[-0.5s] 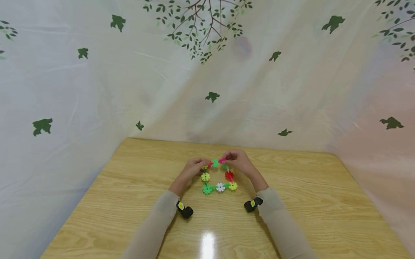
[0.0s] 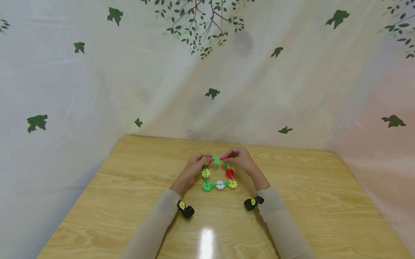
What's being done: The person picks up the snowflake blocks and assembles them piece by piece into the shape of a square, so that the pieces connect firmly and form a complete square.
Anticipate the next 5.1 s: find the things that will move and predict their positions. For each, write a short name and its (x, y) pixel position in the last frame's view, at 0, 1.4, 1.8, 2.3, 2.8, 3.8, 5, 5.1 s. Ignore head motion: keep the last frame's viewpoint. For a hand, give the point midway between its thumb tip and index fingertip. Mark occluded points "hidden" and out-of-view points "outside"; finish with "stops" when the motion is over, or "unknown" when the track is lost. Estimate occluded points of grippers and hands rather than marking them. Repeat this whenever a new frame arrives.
square frame of colorful snowflake blocks: (219, 174) (216, 175) (215, 174) (215, 175) (215, 174) (211, 172) stops

